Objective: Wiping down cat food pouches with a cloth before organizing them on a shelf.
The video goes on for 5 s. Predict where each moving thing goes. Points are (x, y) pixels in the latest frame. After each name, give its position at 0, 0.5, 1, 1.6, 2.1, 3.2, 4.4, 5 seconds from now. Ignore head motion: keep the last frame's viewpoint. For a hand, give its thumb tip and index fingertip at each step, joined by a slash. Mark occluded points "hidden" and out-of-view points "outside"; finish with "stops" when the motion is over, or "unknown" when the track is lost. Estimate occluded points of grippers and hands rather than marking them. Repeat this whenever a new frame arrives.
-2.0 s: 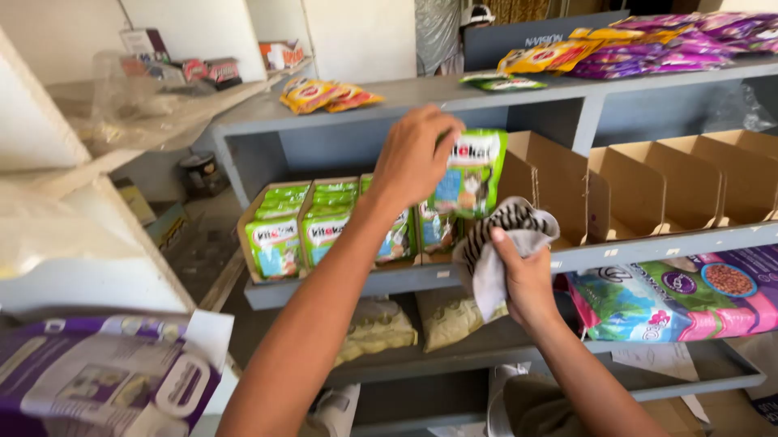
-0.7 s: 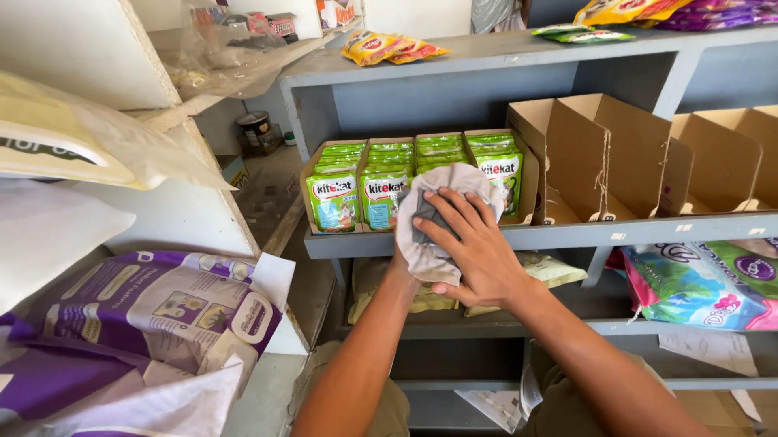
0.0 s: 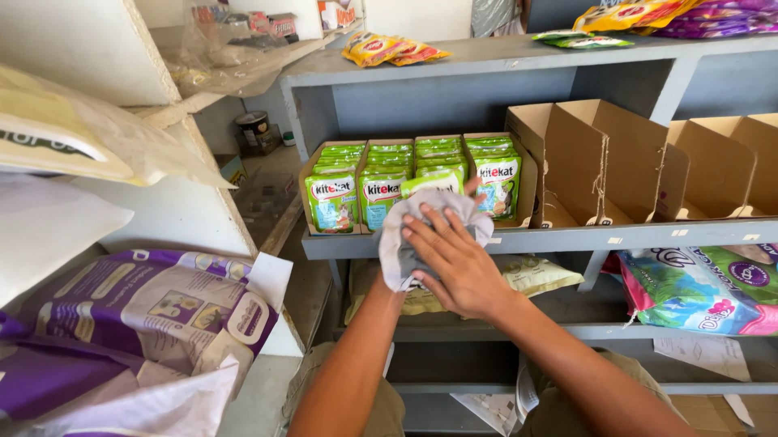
green Kitekat cat food pouch: (435, 209) (434, 222) (436, 216) (436, 216) (437, 235) (432, 225) (435, 229) (430, 211)
grey cloth with black pattern: (432, 237) (458, 207) (438, 232) (442, 231) (443, 218) (449, 228) (450, 220) (434, 240)
left hand: (395, 193)/(430, 188) (406, 197)/(432, 196) (420, 208)/(454, 204) (416, 193)/(454, 202) (423, 205)/(447, 216) (390, 195)/(442, 188) (403, 194)/(451, 187) (382, 184)/(465, 178)
right hand: (411, 272)/(401, 228) (443, 219)/(451, 179) (413, 259)/(405, 223) (421, 254)/(413, 216) (440, 227)/(441, 185) (441, 235)/(439, 198) (445, 227)/(443, 189) (412, 263)/(402, 229)

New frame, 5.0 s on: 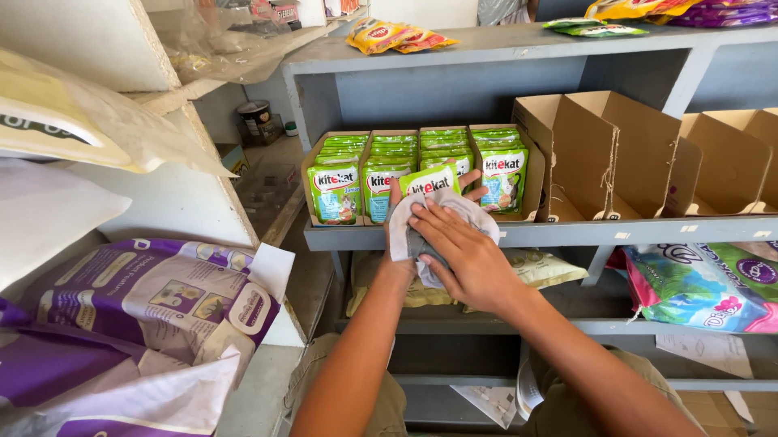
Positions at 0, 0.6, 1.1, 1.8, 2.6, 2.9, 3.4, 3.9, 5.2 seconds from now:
green Kitekat cat food pouch: (435, 204) (417, 201) (429, 200) (453, 192) (453, 200) (457, 199) (455, 191) (450, 208) (437, 187)
grey cloth with black pattern: (440, 233) (440, 230) (443, 237) (465, 225) (466, 212) (468, 212) (466, 216) (470, 208) (460, 226)
left hand: (388, 176)/(471, 171) (371, 178)/(430, 147) (393, 186)/(445, 167) (383, 188)/(447, 188) (394, 178)/(465, 183) (404, 192)/(456, 197) (402, 185)/(453, 175) (408, 187)/(469, 190) (378, 180)/(435, 171)
right hand: (418, 256)/(408, 221) (434, 231)/(431, 196) (427, 249)/(423, 217) (442, 235)/(442, 201) (453, 218)/(456, 177) (451, 216)/(452, 178) (450, 222)/(451, 185) (467, 205)/(473, 167) (444, 236)/(428, 208)

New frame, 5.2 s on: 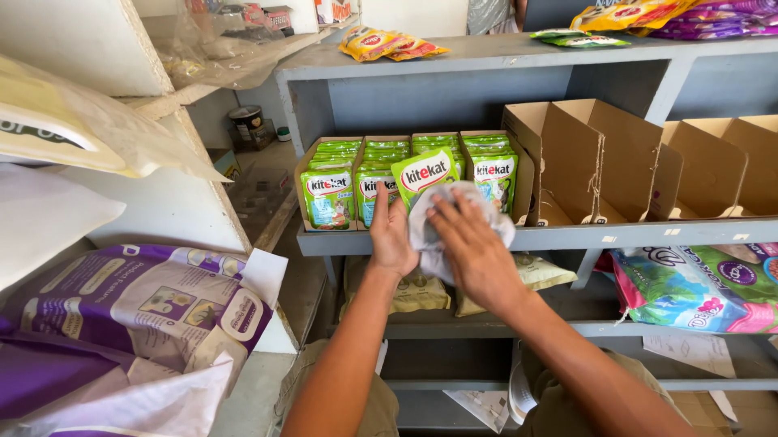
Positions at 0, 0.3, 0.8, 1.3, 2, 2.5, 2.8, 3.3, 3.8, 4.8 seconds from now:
green Kitekat cat food pouch: (433, 189) (447, 195) (426, 188) (406, 186) (419, 190) (430, 193) (437, 194) (429, 193) (446, 205) (442, 199)
grey cloth with black pattern: (456, 228) (463, 231) (446, 237) (442, 248) (428, 259) (443, 227) (437, 236) (440, 244) (462, 215) (448, 228)
left hand: (375, 182)/(430, 174) (396, 190)/(444, 189) (393, 185)/(423, 174) (364, 184)/(391, 166) (371, 186)/(404, 173) (365, 188)/(425, 170) (377, 195)/(420, 191) (351, 181)/(417, 169) (391, 188)/(447, 189) (388, 184)/(430, 181)
right hand: (440, 238)/(424, 210) (442, 234)/(433, 205) (435, 240)/(423, 212) (437, 242)/(432, 215) (413, 270)/(401, 240) (436, 236)/(428, 203) (423, 245)/(411, 215) (421, 259)/(406, 237) (441, 223)/(437, 190) (433, 234)/(431, 201)

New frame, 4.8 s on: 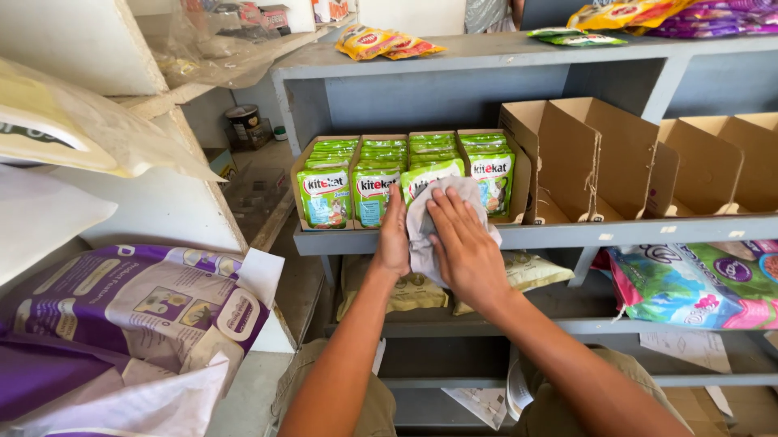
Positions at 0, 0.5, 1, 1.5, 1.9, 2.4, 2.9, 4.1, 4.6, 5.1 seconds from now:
green Kitekat cat food pouch: (438, 197) (439, 223) (448, 208) (421, 190) (431, 194) (417, 192) (412, 187) (425, 206) (437, 212) hidden
grey cloth with black pattern: (444, 226) (461, 213) (454, 222) (447, 231) (460, 222) (441, 241) (438, 239) (530, 190) (459, 219) (444, 220)
left hand: (383, 182)/(425, 179) (398, 185)/(444, 187) (395, 186)/(448, 188) (378, 182)/(414, 169) (398, 184)/(432, 168) (382, 182)/(394, 168) (368, 181)/(400, 168) (393, 185)/(428, 161) (403, 188)/(449, 182) (389, 184)/(432, 181)
right hand: (428, 233)/(426, 200) (444, 215)/(442, 179) (432, 235)/(425, 202) (437, 232)/(428, 203) (453, 218)/(449, 185) (436, 239)/(429, 208) (428, 248)/(414, 222) (554, 184)/(581, 164) (454, 220)/(452, 181) (424, 245)/(413, 211)

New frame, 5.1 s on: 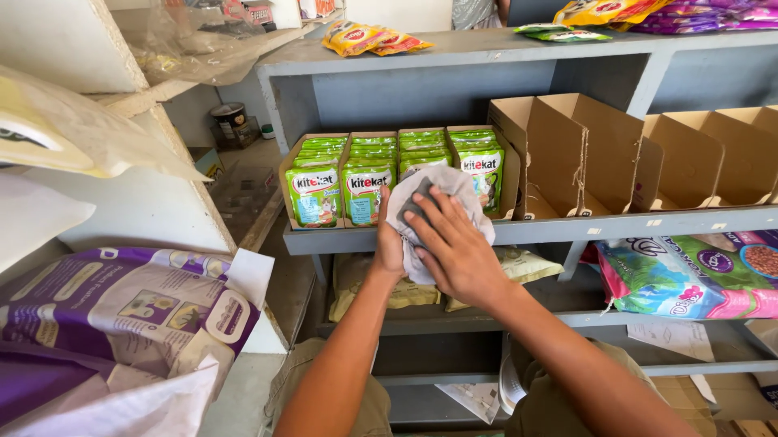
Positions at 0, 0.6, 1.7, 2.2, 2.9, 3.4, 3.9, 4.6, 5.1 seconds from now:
green Kitekat cat food pouch: hidden hidden (429, 206) (422, 210) (430, 205) (429, 204) (428, 204) (421, 199) (417, 194)
grey cloth with black pattern: (435, 220) (435, 218) (426, 238) (436, 222) (429, 233) (433, 227) (428, 237) (431, 231) (420, 242)
left hand: (380, 184)/(423, 181) (362, 186)/(425, 180) (366, 188)/(419, 188) (373, 182)/(426, 184) (381, 191)/(425, 189) (383, 187)/(438, 188) (370, 184)/(420, 187) (386, 194)/(415, 187) (390, 188)/(399, 175)
right hand: (415, 246)/(404, 211) (420, 234)/(418, 198) (413, 248)/(405, 207) (431, 225)/(433, 184) (424, 241)/(419, 201) (430, 227)/(423, 189) (417, 249)/(406, 211) (425, 240)/(419, 202) (414, 248)/(409, 209)

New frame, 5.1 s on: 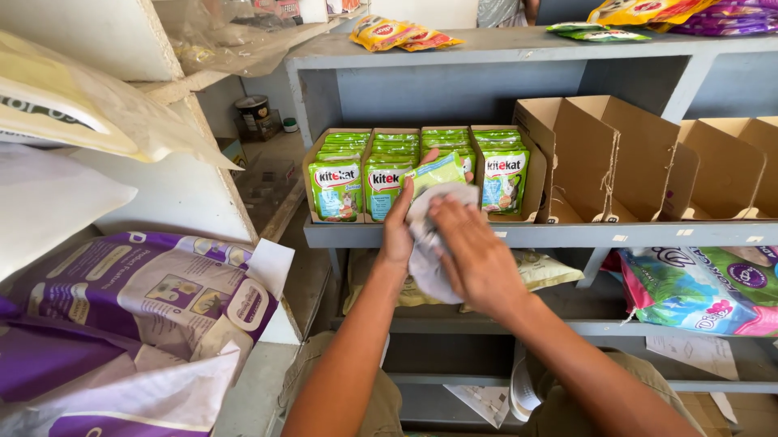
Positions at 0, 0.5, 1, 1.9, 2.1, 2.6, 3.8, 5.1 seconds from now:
green Kitekat cat food pouch: (438, 192) (443, 198) (423, 191) (405, 189) (408, 194) (445, 209) (446, 193) (441, 194)
grey cloth with black pattern: (440, 239) (450, 231) (436, 250) (435, 257) (452, 261) (457, 218) (511, 205) (478, 242)
left hand: (411, 185)/(419, 172) (393, 184)/(432, 159) (380, 177)/(401, 151) (352, 166)/(382, 141) (367, 173)/(396, 143) (387, 190)/(447, 180) (426, 179)/(435, 172) (425, 181)/(426, 159)
right hand: (433, 245)/(430, 206) (436, 245)/(430, 207) (423, 263)/(415, 228) (429, 255)/(428, 223) (467, 247)/(462, 220) (455, 220)/(453, 182) (498, 212)/(540, 160) (457, 224)/(465, 213)

